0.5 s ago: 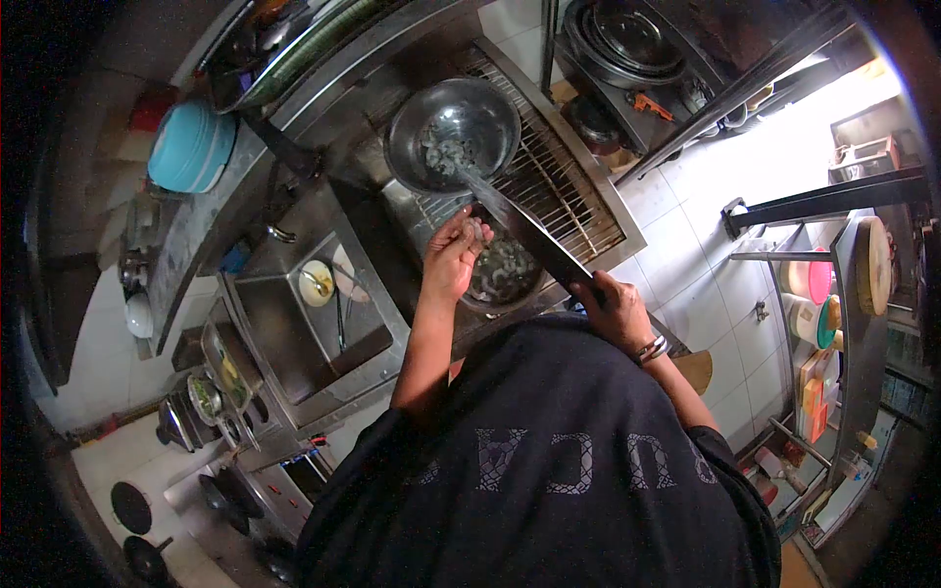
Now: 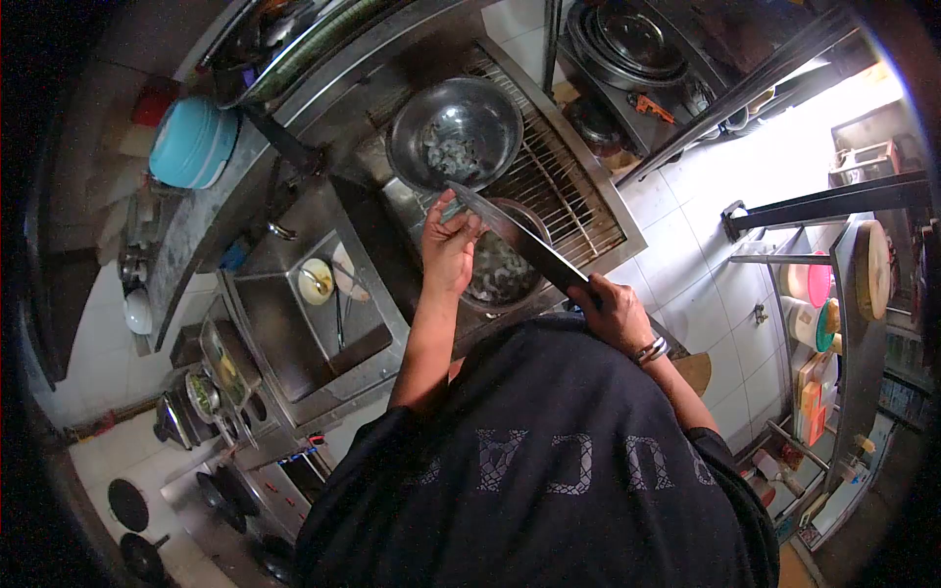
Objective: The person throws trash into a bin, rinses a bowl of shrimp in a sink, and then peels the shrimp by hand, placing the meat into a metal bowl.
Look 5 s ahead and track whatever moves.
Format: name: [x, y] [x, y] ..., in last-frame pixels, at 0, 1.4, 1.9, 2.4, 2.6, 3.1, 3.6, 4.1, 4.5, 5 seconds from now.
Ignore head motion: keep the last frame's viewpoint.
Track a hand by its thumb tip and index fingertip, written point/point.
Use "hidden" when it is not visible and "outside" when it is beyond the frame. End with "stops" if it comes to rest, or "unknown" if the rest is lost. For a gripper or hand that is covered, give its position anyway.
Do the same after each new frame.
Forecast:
large kitchen knife: [531, 248] [561, 228] [553, 231] [547, 248] [543, 248] [546, 244] [560, 225] [552, 232] [550, 235] [545, 249]
small gray raw shrimp: hidden hidden [520, 250] [483, 222] [479, 217] [502, 235] hidden hidden hidden hidden
small gray raw shrimp: hidden hidden hidden hidden hidden hidden hidden hidden [501, 239] [468, 227]
left hand: [474, 217]/[455, 187] [506, 254]/[508, 250] [515, 242]/[521, 238] [481, 214]/[477, 193] [479, 214]/[467, 186] [509, 229]/[493, 191] [479, 239]/[478, 229] [491, 253]/[490, 237] [493, 234]/[495, 222] [460, 218]/[461, 205]

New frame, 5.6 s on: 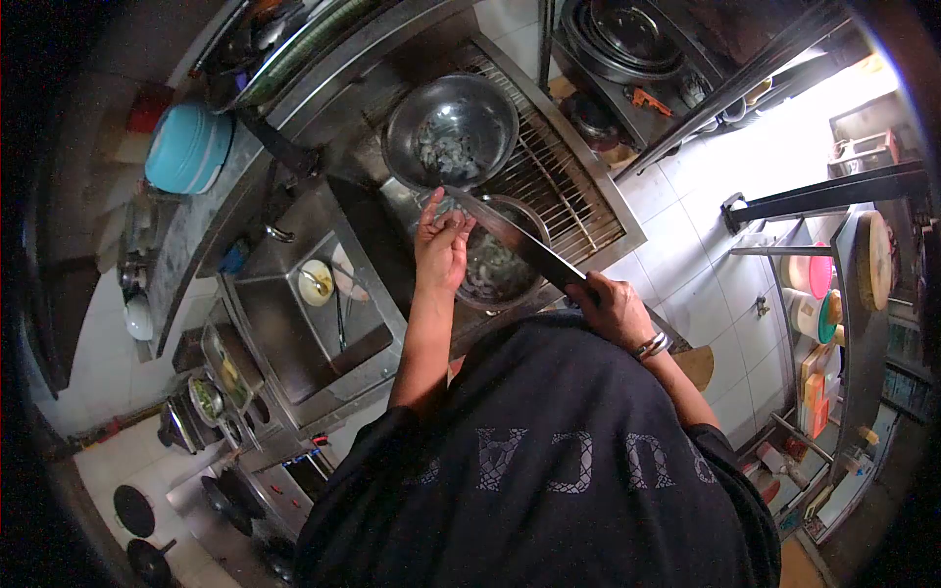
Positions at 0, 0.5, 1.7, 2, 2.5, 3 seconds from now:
large kitchen knife: [528, 248] [551, 225] [537, 243] [535, 242] [541, 240] [563, 217]
small gray raw shrimp: [453, 218] [440, 169] hidden hidden hidden hidden
small gray raw shrimp: hidden hidden [477, 218] [470, 215] [500, 236] hidden
left hand: [458, 214]/[443, 187] [464, 175]/[435, 149] [476, 213]/[469, 192] [472, 210]/[459, 188] [509, 226]/[490, 196] [508, 223]/[505, 210]
right hand: [576, 285]/[591, 291] [585, 274]/[601, 284] [577, 281]/[590, 283] [577, 281]/[592, 286] [577, 278]/[592, 285] [594, 271]/[607, 280]

